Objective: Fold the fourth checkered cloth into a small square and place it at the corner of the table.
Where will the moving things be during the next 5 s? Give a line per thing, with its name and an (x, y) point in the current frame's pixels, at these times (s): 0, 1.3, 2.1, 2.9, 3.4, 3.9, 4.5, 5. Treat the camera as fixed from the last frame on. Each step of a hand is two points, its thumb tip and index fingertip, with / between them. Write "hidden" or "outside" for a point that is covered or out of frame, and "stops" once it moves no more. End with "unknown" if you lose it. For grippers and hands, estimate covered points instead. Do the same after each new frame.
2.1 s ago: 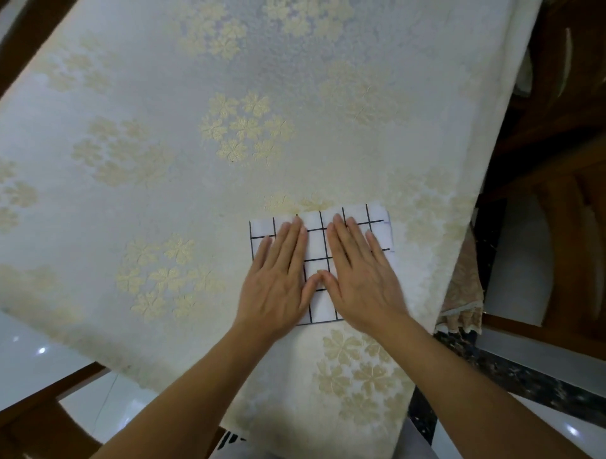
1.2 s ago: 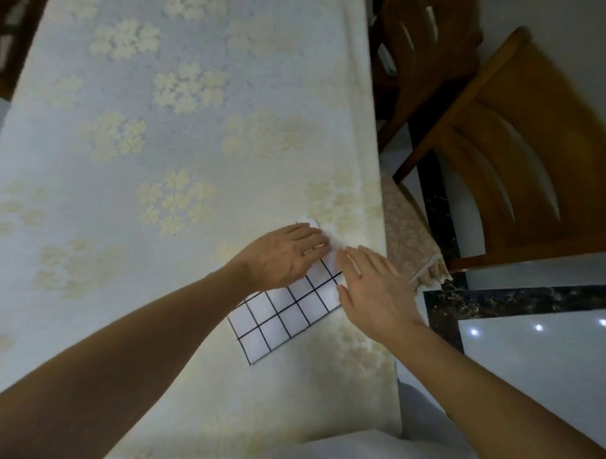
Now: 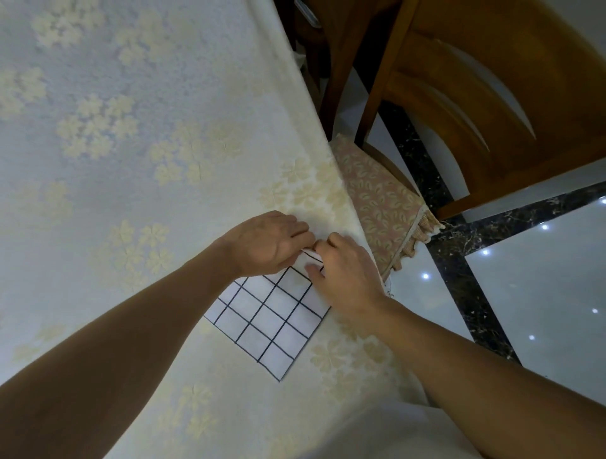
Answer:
white checkered cloth: (276, 301) (294, 285) (292, 285) (300, 286) (293, 289) (295, 287) (300, 290) (299, 312)
left hand: (298, 247)/(301, 246) (261, 305)/(274, 293) (291, 282)/(289, 244) (279, 285)/(264, 245) (253, 273)/(239, 250) (251, 271)/(238, 271) (250, 275)/(249, 291) (249, 325)/(243, 310)
right hand: (310, 264)/(318, 256) (322, 313)/(304, 294) (300, 285)/(308, 247) (313, 301)/(332, 253) (339, 289)/(350, 250) (342, 284)/(345, 291) (342, 284)/(344, 290) (338, 293)/(334, 286)

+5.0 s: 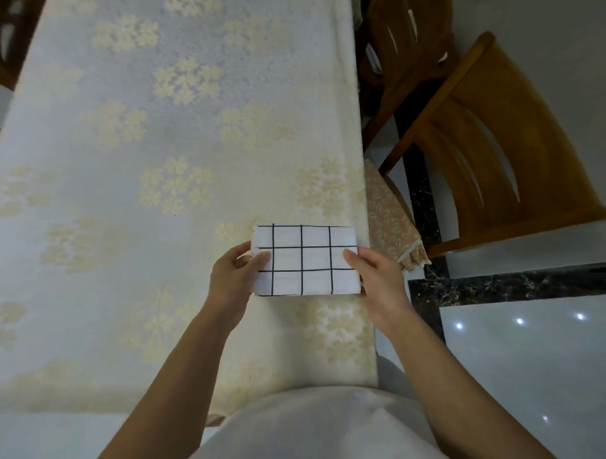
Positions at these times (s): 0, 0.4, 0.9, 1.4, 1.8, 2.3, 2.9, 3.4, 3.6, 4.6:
white checkered cloth: (306, 260) (306, 285) (323, 303) (344, 374) outside outside outside outside outside outside
left hand: (267, 256)/(262, 247) (260, 286)/(272, 279) (268, 303)/(276, 333) (293, 414)/(318, 427) outside outside outside outside outside outside
right hand: (341, 254)/(339, 251) (329, 262)/(347, 268) (366, 262)/(374, 290) (358, 307)/(383, 328) (329, 433)/(365, 443) outside outside outside outside outside

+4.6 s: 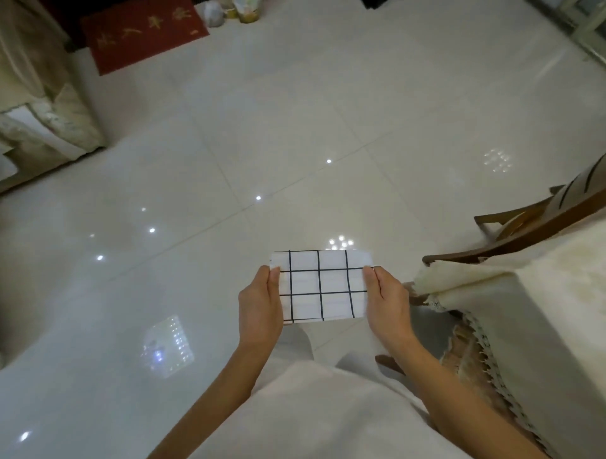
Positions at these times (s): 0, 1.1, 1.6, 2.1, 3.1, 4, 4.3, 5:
white checkered cloth: (321, 286) (458, 99) (560, 52) outside outside outside outside outside
left hand: (273, 268)/(274, 293) (440, 60)/(422, 80) (547, 14)/(531, 30) outside/(581, 2) outside outside outside outside
right hand: (368, 269)/(370, 294) (497, 115)/(480, 134) (592, 76)/(577, 87) outside outside outside outside outside

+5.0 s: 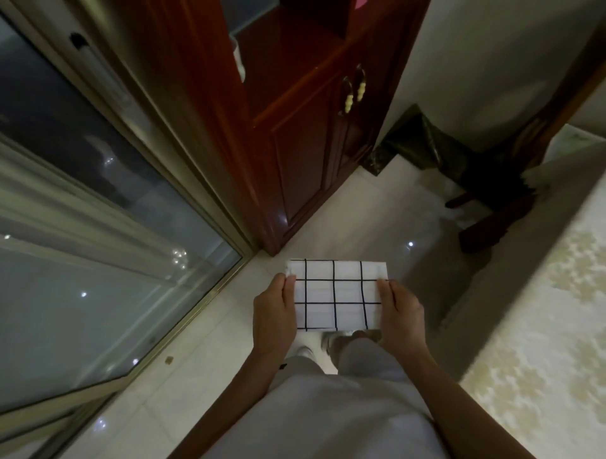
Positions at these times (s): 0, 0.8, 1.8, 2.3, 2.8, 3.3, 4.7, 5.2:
white checkered cloth: (336, 295) (450, 149) (595, 136) outside outside outside stops
left hand: (292, 279)/(293, 295) (421, 121)/(418, 133) (590, 107)/(578, 115) outside outside outside outside outside
right hand: (383, 284)/(383, 309) (487, 159)/(477, 175) outside/(602, 168) outside outside outside outside outside

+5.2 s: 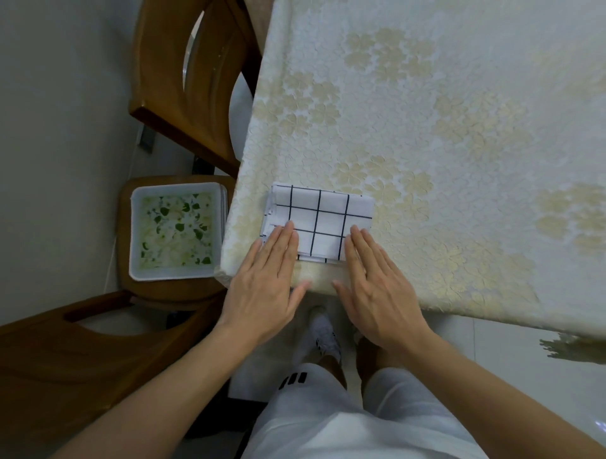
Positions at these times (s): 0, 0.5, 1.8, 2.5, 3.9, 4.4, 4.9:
left hand: (307, 278)/(292, 232) (290, 221)/(306, 183) (293, 266)/(304, 232) (306, 299)/(286, 255) (288, 233)/(297, 193) (280, 237)/(297, 201) (279, 237)/(296, 204)
right hand: (337, 278)/(352, 239) (350, 238)/(345, 202) (348, 261)/(344, 224) (324, 296)/(341, 256) (342, 239)/(345, 208) (340, 245)/(344, 214) (340, 247)/(344, 214)

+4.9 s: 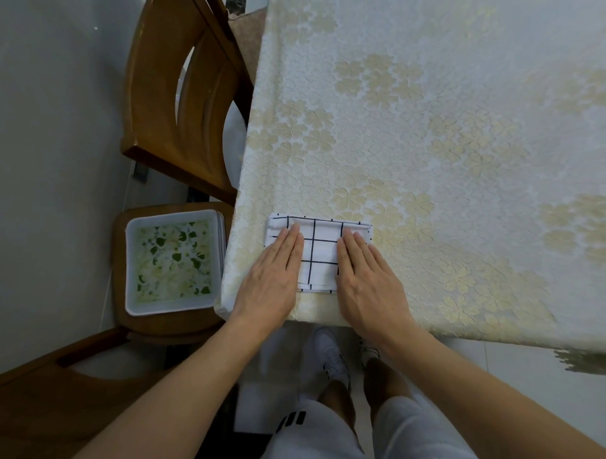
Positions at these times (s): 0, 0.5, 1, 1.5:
left hand: (281, 270)/(297, 233) (284, 263)/(298, 225) (289, 262)/(295, 224) (305, 257)/(292, 223)
right hand: (345, 275)/(346, 240) (344, 267)/(349, 236) (338, 267)/(346, 229) (333, 253)/(334, 211)

